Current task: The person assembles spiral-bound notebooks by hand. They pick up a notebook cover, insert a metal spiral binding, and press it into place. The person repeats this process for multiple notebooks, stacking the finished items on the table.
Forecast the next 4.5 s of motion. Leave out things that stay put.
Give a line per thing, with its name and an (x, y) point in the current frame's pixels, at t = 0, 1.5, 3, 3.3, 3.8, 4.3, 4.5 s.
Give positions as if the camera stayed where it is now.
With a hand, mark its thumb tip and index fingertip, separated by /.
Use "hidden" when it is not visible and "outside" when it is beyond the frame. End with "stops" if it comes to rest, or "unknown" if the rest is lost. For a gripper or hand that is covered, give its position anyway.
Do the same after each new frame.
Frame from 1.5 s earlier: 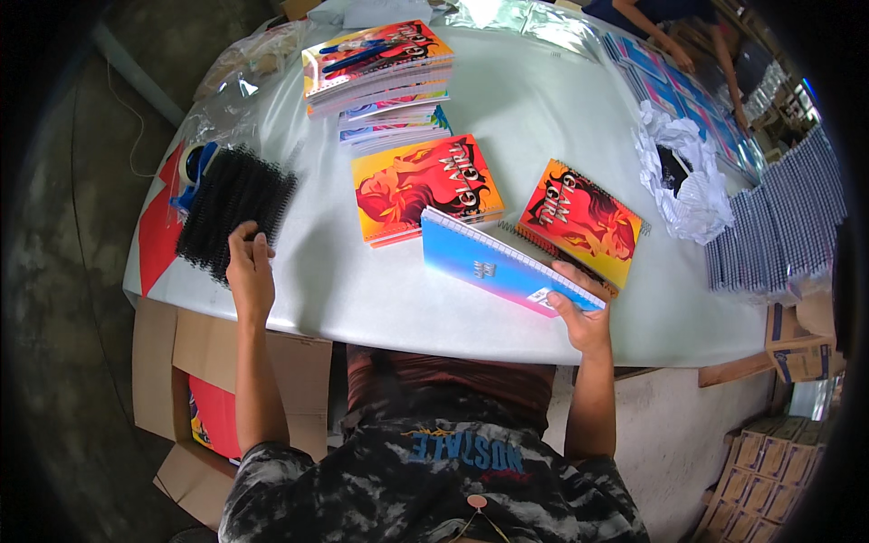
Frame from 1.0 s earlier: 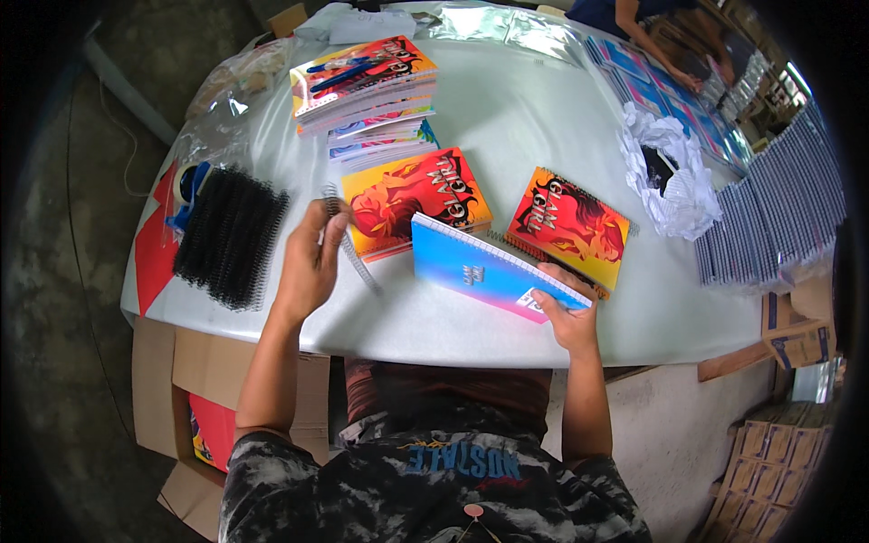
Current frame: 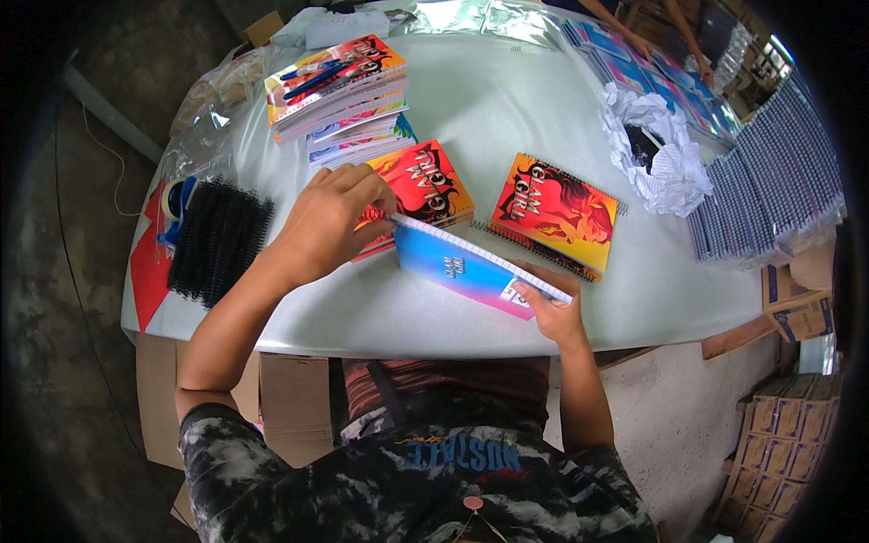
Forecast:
Glam Girl notebook: (472, 270) (450, 295) (447, 306) (443, 301) (453, 301) (388, 307) (470, 280)
black spiral coil: (380, 217) (351, 232) (358, 235) (371, 248) (374, 240) (347, 329) (457, 251)
left hand: (382, 228)/(390, 191) (403, 311)/(378, 244) (439, 360)/(406, 279) (445, 379)/(435, 304) (450, 375)/(442, 295) (471, 115)/(479, 77) (511, 185)/(477, 184)
right hand: (516, 285)/(510, 263) (487, 317)/(485, 287) (465, 329)/(464, 299) (468, 318)/(462, 289) (456, 312)/(455, 281) (407, 342)/(387, 320) (484, 288)/(476, 266)

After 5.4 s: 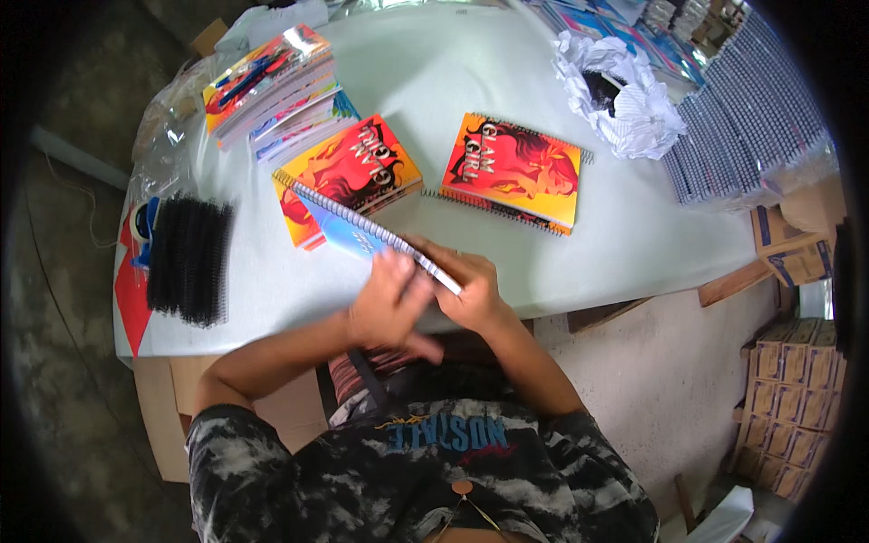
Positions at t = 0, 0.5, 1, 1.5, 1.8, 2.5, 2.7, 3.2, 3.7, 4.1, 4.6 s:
Glam Girl notebook: (369, 240) (416, 209) (461, 273) (541, 128) (515, 169) (531, 175) stops
Glam Girl notebook: (348, 170) (348, 170) (348, 170) (348, 170) (348, 170) (348, 170) (348, 170) (365, 287) (389, 245) (410, 232) (405, 235)
black spiral coil: (358, 221) (450, 212) (506, 230) (551, 210) (503, 210) (516, 213) (509, 206) stops
black spiral coil: hidden hidden hidden hidden hidden hidden hidden hidden (221, 248) (276, 293) (303, 220)
left hand: (427, 355)/(429, 292) (470, 359)/(430, 247) (430, 211)/(438, 201) (454, 132)/(413, 96) (483, 170)/(452, 124) (484, 210)/(473, 146) (439, 187)/(420, 126) (298, 307)/(307, 292) (209, 285)/(210, 286) (250, 224)/(269, 220) (311, 210)/(311, 215)
right hand: (416, 277)/(406, 242) (411, 341)/(415, 257) (456, 224)/(464, 212) (628, 173)/(644, 164) (542, 222)/(580, 215) (543, 232)/(591, 213) (561, 231)/(610, 214) (432, 305)/(416, 286) (468, 250)/(462, 226) (475, 238)/(471, 214) (468, 241)/(462, 221)

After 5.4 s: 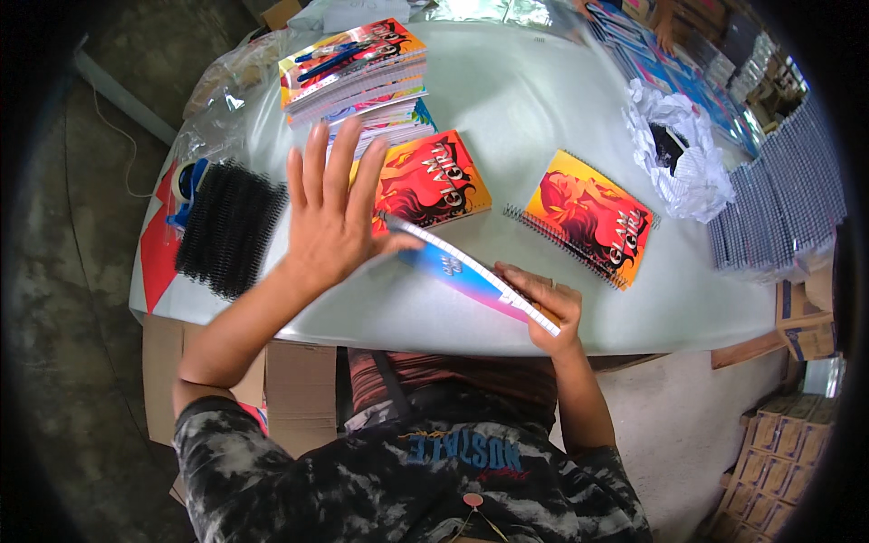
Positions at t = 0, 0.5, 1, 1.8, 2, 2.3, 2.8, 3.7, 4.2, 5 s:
Glam Girl notebook: (471, 276) (456, 293) (454, 292) (443, 296) (446, 296) (441, 292) (430, 259) (543, 305) (555, 309) (597, 212)
black spiral coil: (383, 219) (337, 205) (358, 225) (355, 222) (366, 242) (385, 251) (406, 234) (579, 257) (598, 288) (621, 188)
left hand: (412, 256)/(392, 191) (384, 312)/(314, 211) (423, 344)/(393, 253) (449, 336)/(413, 235) (431, 334)/(417, 284) (453, 340)/(409, 231) (473, 325)/(464, 279) (492, 236)/(501, 223) (538, 235)/(540, 232) (546, 176)/(540, 172)
right hand: (508, 300)/(505, 272) (483, 323)/(482, 296) (483, 323)/(484, 295) (469, 319)/(467, 290) (466, 317)/(462, 288) (459, 309)/(458, 275) (461, 300)/(460, 265) (543, 260)/(547, 239) (556, 264)/(574, 261) (618, 252)/(635, 244)

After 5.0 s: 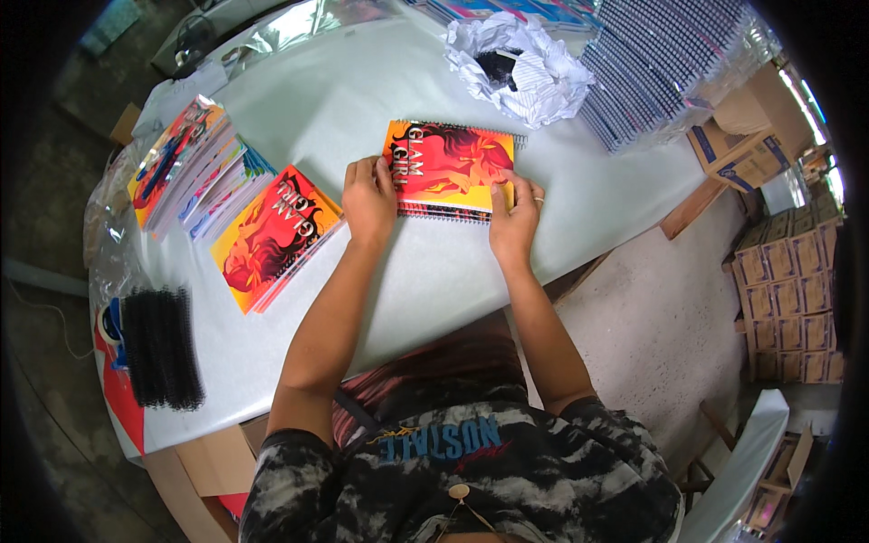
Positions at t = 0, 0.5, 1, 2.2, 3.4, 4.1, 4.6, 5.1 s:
Glam Girl notebook: (276, 235) (292, 280) (347, 268) (353, 258) (335, 298) (319, 313) (317, 324) (305, 335)
black spiral coil: hidden hidden (198, 329) (262, 271) (211, 272) (219, 302) (223, 302) (272, 324)
left hand: (385, 160)/(379, 159) (312, 323)/(315, 295) (202, 368)/(196, 373) (250, 254)/(268, 274) (325, 324)/(263, 263) (315, 356)/(208, 318) (345, 373)/(261, 315) (327, 353)/(217, 296)
right hand: (494, 190)/(508, 173) (396, 285)/(392, 228) (415, 250)/(409, 228) (415, 243)/(401, 221) (401, 285)/(380, 267) (375, 329)/(356, 305) (364, 327)/(345, 301) (357, 331)/(337, 306)

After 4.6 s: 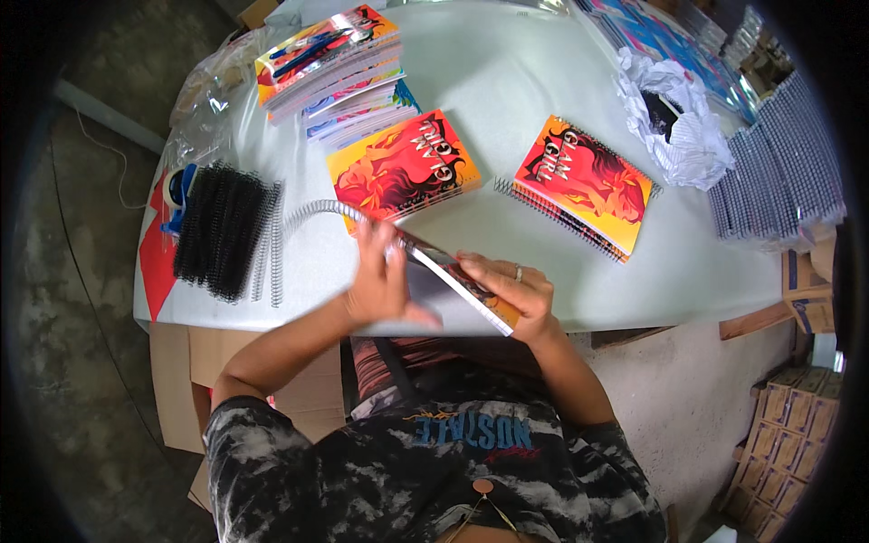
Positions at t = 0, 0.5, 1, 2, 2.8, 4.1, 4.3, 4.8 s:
Glam Girl notebook: (445, 277) (425, 282) (443, 269) (459, 264) (527, 297) (600, 185) (596, 190) (587, 184)
Glam Girl notebook: (403, 168) (403, 168) (403, 168) (403, 168) (403, 168) (403, 168) (403, 168) (438, 283)
black spiral coil: (337, 208) (378, 252) (399, 214) (412, 222) (572, 250) (573, 220) (570, 225) (565, 214)
left hand: (425, 331)/(380, 240) (425, 306)/(342, 199) (451, 354)/(429, 261) (481, 337)/(468, 269) (499, 218)/(509, 216) (539, 172)/(537, 160) (527, 177)/(521, 150) (410, 311)/(424, 292)
right hand: (469, 297)/(468, 264) (460, 297)/(456, 265) (464, 294)/(465, 257) (472, 287)/(475, 248) (532, 222)/(532, 216) (604, 251)/(636, 236) (605, 256)/(639, 239) (470, 312)/(459, 286)

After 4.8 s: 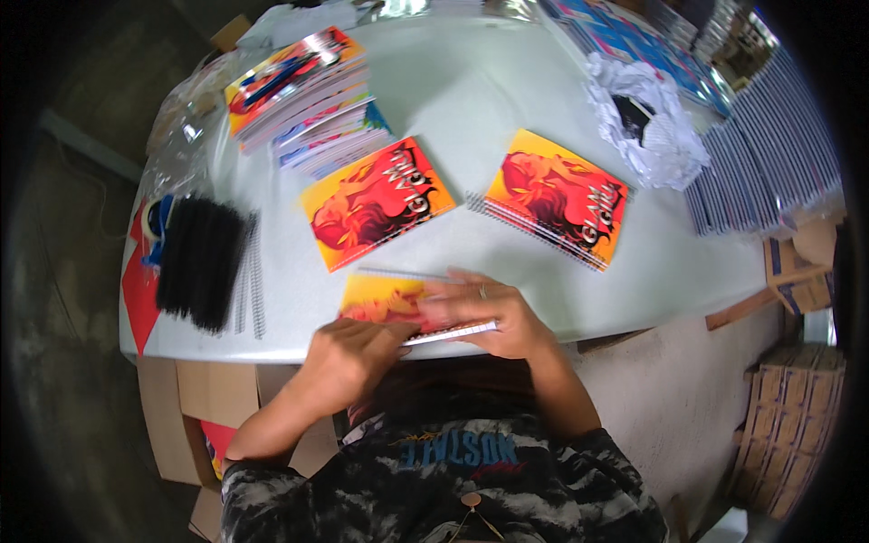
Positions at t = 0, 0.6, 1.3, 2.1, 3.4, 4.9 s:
Glam Girl notebook: (414, 310) (425, 282) (455, 262) (444, 276) (403, 324) (394, 316)
black spiral coil: (257, 278) (241, 257) (339, 247) (349, 233) (316, 283) (380, 311)
left hand: (389, 340)/(401, 320) (231, 289)/(229, 272) (348, 233)/(350, 240) (350, 253)/(354, 222) (319, 293)/(228, 235) (382, 354)/(260, 265)
right hand: (449, 336)/(435, 311) (492, 290)/(483, 267) (512, 270)/(509, 246) (495, 287)/(484, 261) (447, 332)/(437, 306) (418, 330)/(410, 300)

